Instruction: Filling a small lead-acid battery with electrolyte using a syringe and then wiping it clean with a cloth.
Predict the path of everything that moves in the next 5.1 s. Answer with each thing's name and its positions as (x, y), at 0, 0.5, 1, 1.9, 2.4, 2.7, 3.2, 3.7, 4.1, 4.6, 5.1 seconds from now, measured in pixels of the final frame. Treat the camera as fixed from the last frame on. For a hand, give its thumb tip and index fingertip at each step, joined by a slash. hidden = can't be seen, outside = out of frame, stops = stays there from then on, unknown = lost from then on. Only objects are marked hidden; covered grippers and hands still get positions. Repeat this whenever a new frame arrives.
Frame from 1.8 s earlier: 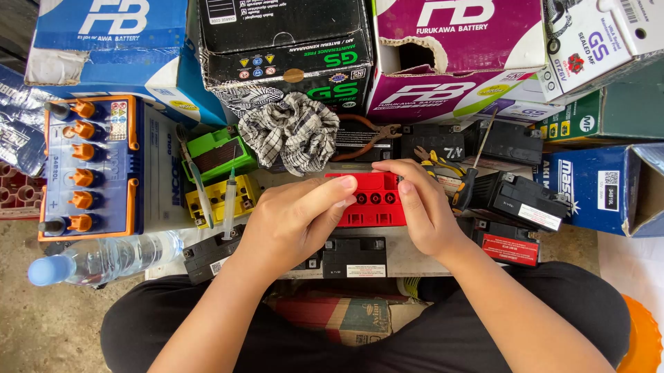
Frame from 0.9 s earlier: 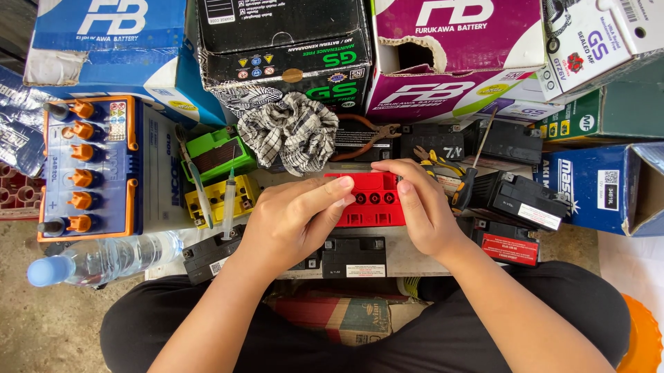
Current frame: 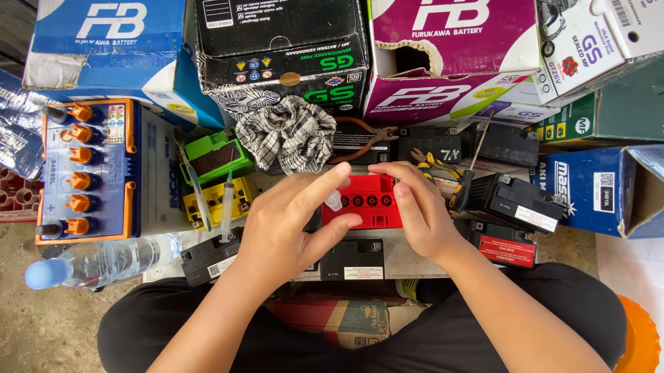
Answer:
left hand: (352, 214)/(344, 165) (327, 203)/(319, 149) (328, 192)/(318, 144) (327, 194)/(317, 142) (323, 194)/(325, 152) (319, 190)/(324, 151) (331, 194)/(320, 145) (329, 192)/(314, 154) (328, 195)/(313, 161) (324, 190)/(308, 166) (334, 204)/(328, 165)

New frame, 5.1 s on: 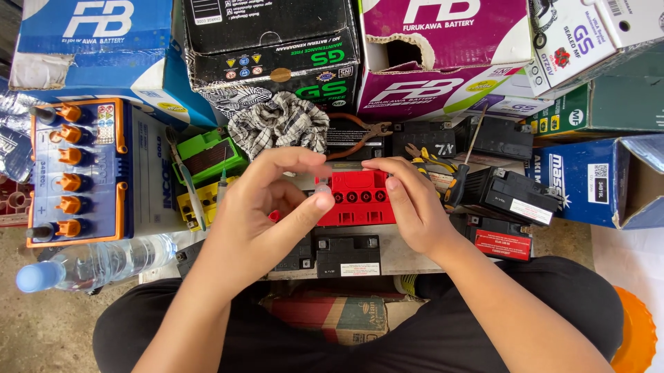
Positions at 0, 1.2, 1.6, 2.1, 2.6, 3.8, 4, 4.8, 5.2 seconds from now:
clear plastic syringe without needle: (323, 190) hidden hidden hidden hidden (292, 182) (290, 176) (370, 235) (424, 268)
left hand: (324, 203)/(318, 164) (328, 200)/(338, 183) (328, 198)/(332, 183) (331, 198)/(332, 184) (327, 198)/(331, 188) (286, 185)/(265, 150) (281, 179)/(256, 156) (362, 261)/(344, 264) (407, 306)/(419, 303)
right hand: (387, 179)/(368, 166) (391, 178)/(364, 165) (391, 178)/(364, 165) (392, 178)/(365, 165) (391, 178)/(365, 165) (384, 189)/(365, 163) (394, 195)/(373, 154) (365, 248)/(362, 243) (413, 274)/(425, 276)

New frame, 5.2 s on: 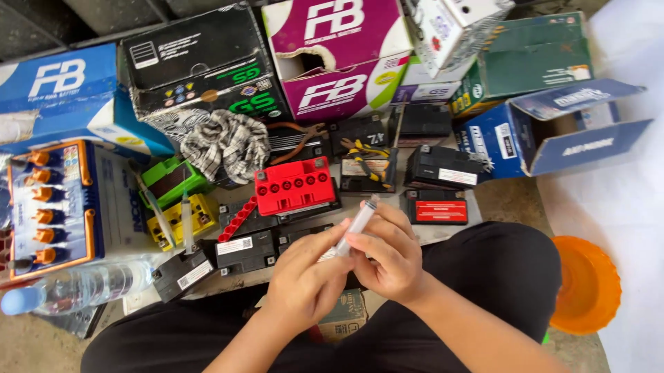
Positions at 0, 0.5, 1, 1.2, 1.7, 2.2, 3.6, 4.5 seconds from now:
clear plastic syringe without needle: (353, 230) (476, 276) (538, 289) (564, 298) (587, 306) (584, 282) (579, 275) (567, 280)
left hand: (346, 265)/(350, 257) (449, 309)/(452, 301) (514, 315)/(522, 305) (543, 316)/(553, 313) (560, 309)/(569, 311) (558, 299)/(555, 292) (556, 284)/(557, 280) (548, 293)/(547, 288)
right hand: (349, 239)/(350, 234) (451, 285)/(467, 280) (498, 304)/(522, 290) (527, 304)/(543, 292) (563, 306)/(581, 298) (570, 289)/(583, 283) (573, 281)/(580, 274) (560, 284)/(568, 277)

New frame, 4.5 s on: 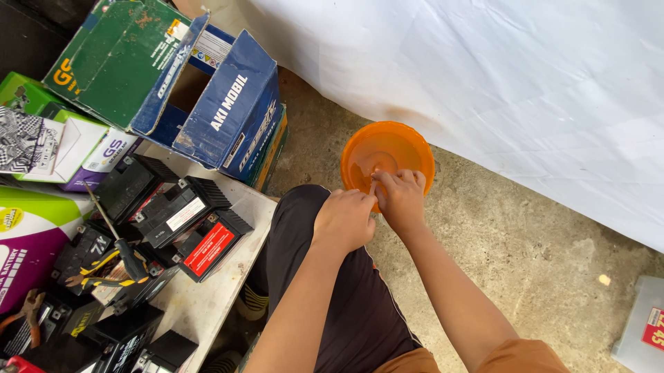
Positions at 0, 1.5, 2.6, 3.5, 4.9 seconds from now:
clear plastic syringe without needle: (373, 184) outside outside hidden outside
left hand: (364, 219)/(365, 209) outside outside outside outside
right hand: (378, 185)/(375, 177) outside outside outside outside

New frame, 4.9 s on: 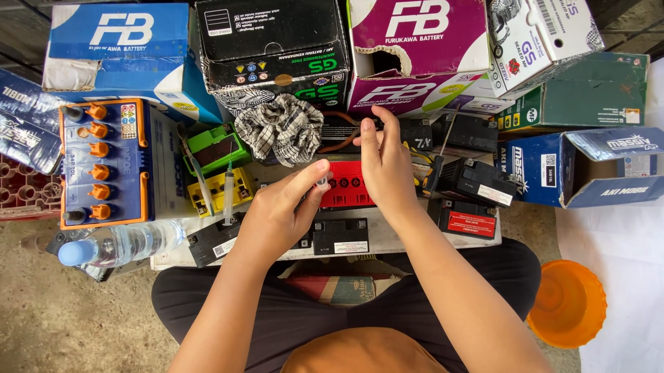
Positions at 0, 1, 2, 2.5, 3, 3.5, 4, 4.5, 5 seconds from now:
left hand: (321, 189)/(327, 162) (323, 189)/(327, 169) (312, 176)/(295, 137) (320, 168)/(305, 135) (327, 166)/(317, 135) (324, 168)/(315, 135) (325, 170)/(311, 148) (319, 164)/(298, 149) (322, 169)/(299, 150)
right hand: (367, 124)/(372, 111) (368, 124)/(366, 118) stops

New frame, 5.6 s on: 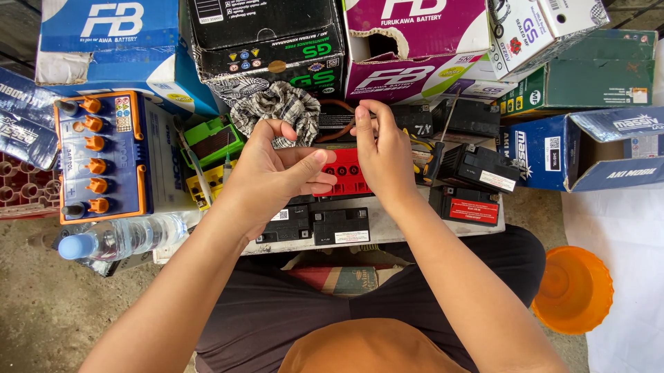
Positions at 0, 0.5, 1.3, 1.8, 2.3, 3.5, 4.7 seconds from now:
clear plastic syringe without needle: hidden hidden hidden hidden hidden (258, 187) (277, 199)
left hand: (318, 158)/(289, 140) (318, 158)/(289, 140) (325, 163)/(317, 136) (326, 164)/(320, 133) (326, 166)/(320, 138) (255, 214)/(254, 191) (274, 235)/(268, 206)
right hand: (358, 116)/(361, 108) (359, 115)/(362, 108) (358, 115)/(360, 109) (360, 115)/(360, 109) (359, 114)/(360, 108) (332, 175)/(334, 132) (346, 202)/(343, 149)

